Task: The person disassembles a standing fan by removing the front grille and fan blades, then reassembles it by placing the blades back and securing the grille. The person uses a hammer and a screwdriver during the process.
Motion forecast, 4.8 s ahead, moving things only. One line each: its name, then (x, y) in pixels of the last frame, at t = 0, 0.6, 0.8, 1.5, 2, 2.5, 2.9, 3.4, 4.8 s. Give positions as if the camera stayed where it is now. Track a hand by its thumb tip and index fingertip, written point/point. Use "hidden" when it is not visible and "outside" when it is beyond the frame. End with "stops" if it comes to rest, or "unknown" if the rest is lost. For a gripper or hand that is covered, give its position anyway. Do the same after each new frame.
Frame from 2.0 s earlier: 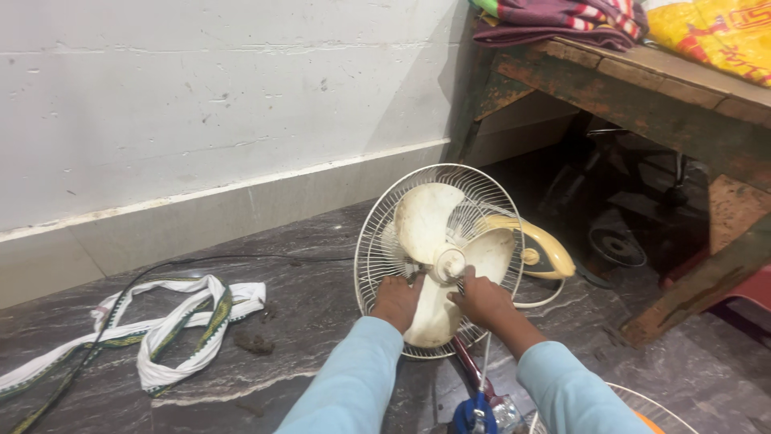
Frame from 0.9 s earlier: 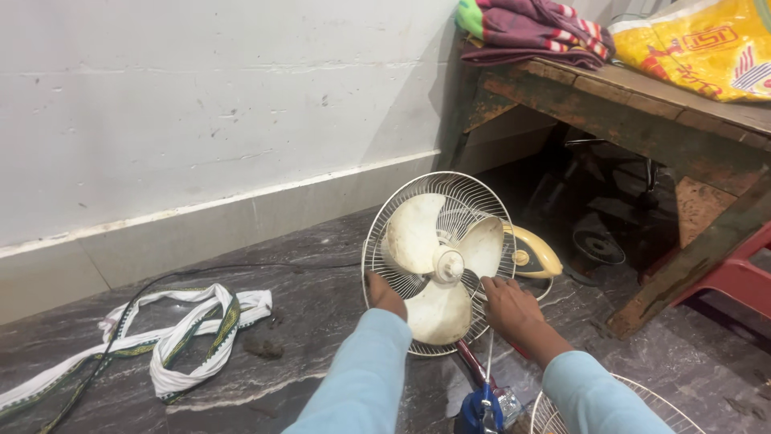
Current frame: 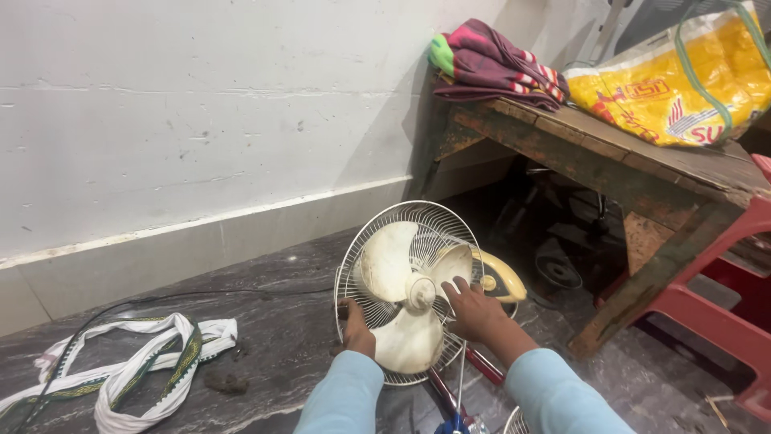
round white blade-locking cap: (420, 294) (409, 292) (403, 292) stops
left hand: (324, 348)/(331, 324) (325, 355)/(340, 340) (324, 360)/(333, 341) (311, 356)/(343, 317) (307, 359)/(342, 323) (309, 363)/(341, 321) (301, 362)/(340, 324) (306, 359)/(340, 322) (360, 352)/(346, 311)
right hand: (450, 331)/(444, 284) (382, 310)/(407, 269) (378, 317)/(408, 271) (381, 322)/(398, 281) (389, 319)/(401, 279) (389, 317)/(399, 279) (388, 318)/(399, 279) (388, 318)/(397, 278) (387, 298)/(412, 275)

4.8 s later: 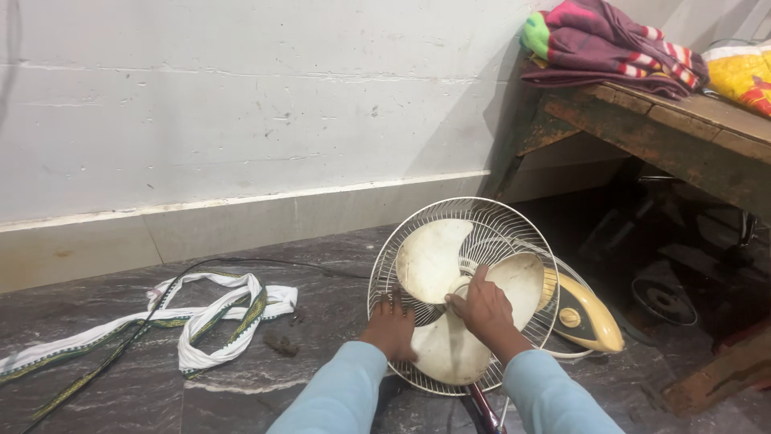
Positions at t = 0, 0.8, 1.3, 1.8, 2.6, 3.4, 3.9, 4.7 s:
round white blade-locking cap: (461, 294) (463, 300) (464, 303) (461, 300) (464, 302) (464, 302) (479, 316) outside
left hand: (412, 347)/(405, 303) (429, 321)/(432, 297) (427, 314)/(437, 303) (424, 316)/(432, 305) (421, 313)/(431, 296) (421, 315)/(430, 298) (420, 317)/(428, 299) (422, 323)/(431, 297)
right hand: (447, 296)/(478, 278) (456, 303)/(474, 319) (468, 295)/(478, 319) (473, 291)/(474, 289) (500, 334)/(499, 328) (512, 312)/(497, 288) (505, 322)/(502, 310) (491, 310)/(487, 272)

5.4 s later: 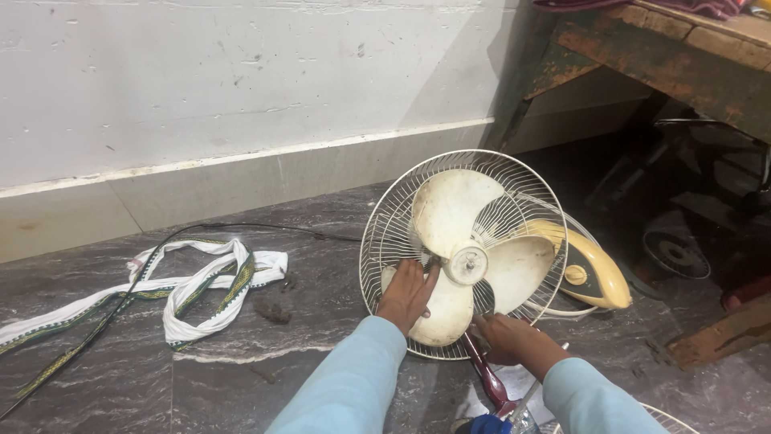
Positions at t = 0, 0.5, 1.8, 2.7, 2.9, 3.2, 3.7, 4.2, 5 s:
white-bladed fan with wire guard and cream base: (464, 258) (465, 258) (425, 241) (425, 249) (421, 250) (396, 243) (402, 245) (414, 267) (421, 268)
left hand: (425, 316)/(434, 260) (416, 306)/(436, 253) (378, 298)/(388, 241) (442, 245)/(404, 266) (433, 248)/(400, 267) (407, 257)/(364, 284) (415, 283)/(379, 286) (414, 278)/(391, 287) (420, 300)/(387, 268)
right hand: (489, 359)/(478, 323) (523, 323)/(525, 323) (448, 252)/(446, 230) (486, 172)/(498, 179) (481, 166)/(493, 175) (438, 161)/(441, 158) (473, 211)/(476, 202) (508, 200)/(522, 227) (468, 185)/(480, 185)

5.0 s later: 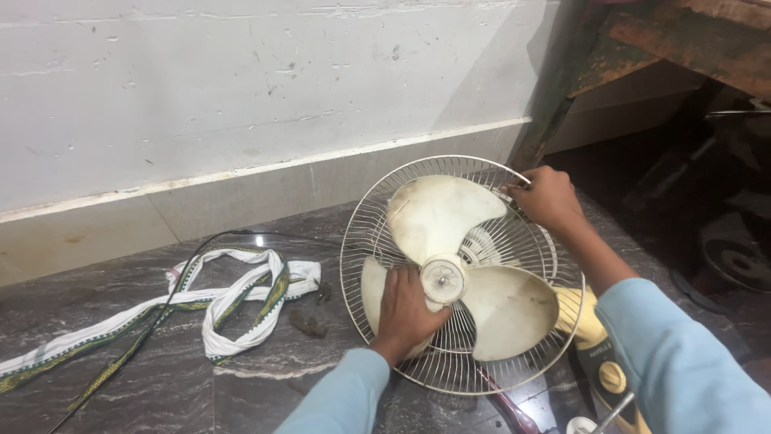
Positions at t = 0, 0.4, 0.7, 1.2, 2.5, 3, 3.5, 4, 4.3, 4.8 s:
white-bladed fan with wire guard and cream base: (455, 276) (467, 272) (477, 242) (469, 238) (460, 219) (453, 223) (449, 216) (443, 220) (428, 262) (406, 290)
left hand: (454, 309)/(418, 275) (474, 303)/(434, 276) (502, 265)/(453, 247) (497, 245)/(453, 239) (517, 313)/(531, 280) (564, 327)/(576, 281) (528, 335)/(567, 276) (600, 353)/(620, 298) (610, 380)/(626, 352) (564, 332)/(578, 308)
right hand: (505, 190)/(517, 189) (524, 203)/(548, 165) (565, 256)/(602, 233) (567, 245)/(578, 245) (553, 247)/(552, 250) (586, 272)/(585, 263) (642, 356)/(637, 341) outside outside outside

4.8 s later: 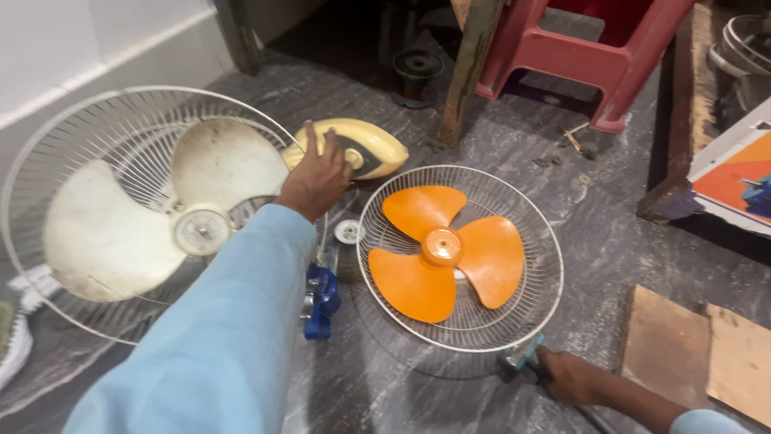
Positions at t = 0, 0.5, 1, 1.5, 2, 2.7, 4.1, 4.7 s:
white-bladed fan with wire guard and cream base: (193, 227) (206, 222) (246, 232) (261, 198) (255, 206) (259, 191) (224, 166) (238, 166)
hammer with blue-grey head and dark handle: (549, 376) (655, 307) (421, 196) (266, 173) (260, 169) (295, 164) (240, 140) (246, 146)
left hand: (340, 181)/(342, 158) (306, 165)/(314, 127) (340, 162)/(352, 144) (274, 241)/(287, 194) (260, 238)/(235, 196) (274, 228)/(229, 189) (217, 164)/(200, 165) (215, 147)/(232, 161)
right hand: (544, 380)/(541, 360) (649, 316)/(645, 306) (420, 171)/(445, 177) (259, 164)/(257, 153) (256, 173)/(262, 157) (288, 165)/(296, 158) (236, 158)/(239, 144) (258, 164)/(263, 150)

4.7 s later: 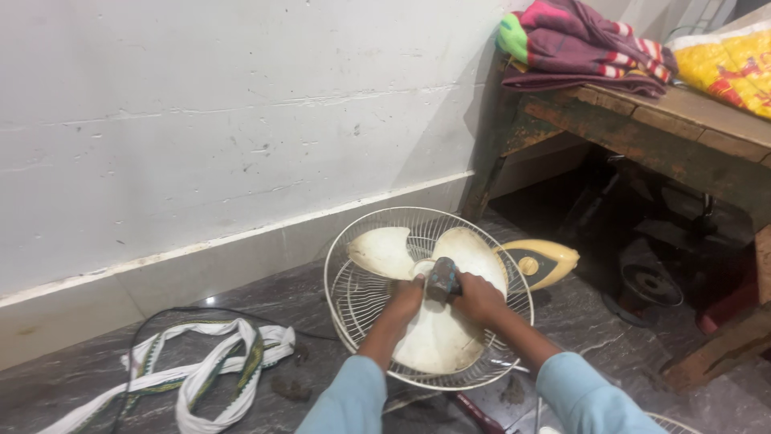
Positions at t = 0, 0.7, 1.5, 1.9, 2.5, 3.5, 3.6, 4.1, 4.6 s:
white-bladed fan with wire guard and cream base: (428, 293) (420, 288) (408, 288) (397, 283) (393, 285) (403, 279) (405, 281) (420, 278) (424, 285)
hammer with blue-grey head and dark handle: (464, 295) (453, 286) (444, 283) (429, 274) (426, 277) (466, 271) (463, 275) (459, 252) (465, 247)
left hand: (421, 272)/(422, 284) (420, 264)/(426, 273) (407, 265)/(406, 277) (395, 254)/(393, 277) (389, 247)/(393, 260) (382, 238)/(390, 261) (376, 241)/(389, 268) (389, 233)/(398, 263) (388, 232)/(398, 262)
right hand: (446, 301)/(453, 288) (438, 291)/(445, 285) (428, 292)/(435, 283) (414, 289)/(419, 279) (401, 284)/(408, 272) (438, 232)/(447, 250) (431, 240)/(442, 262) (442, 222)/(453, 240) (447, 230)/(462, 246)

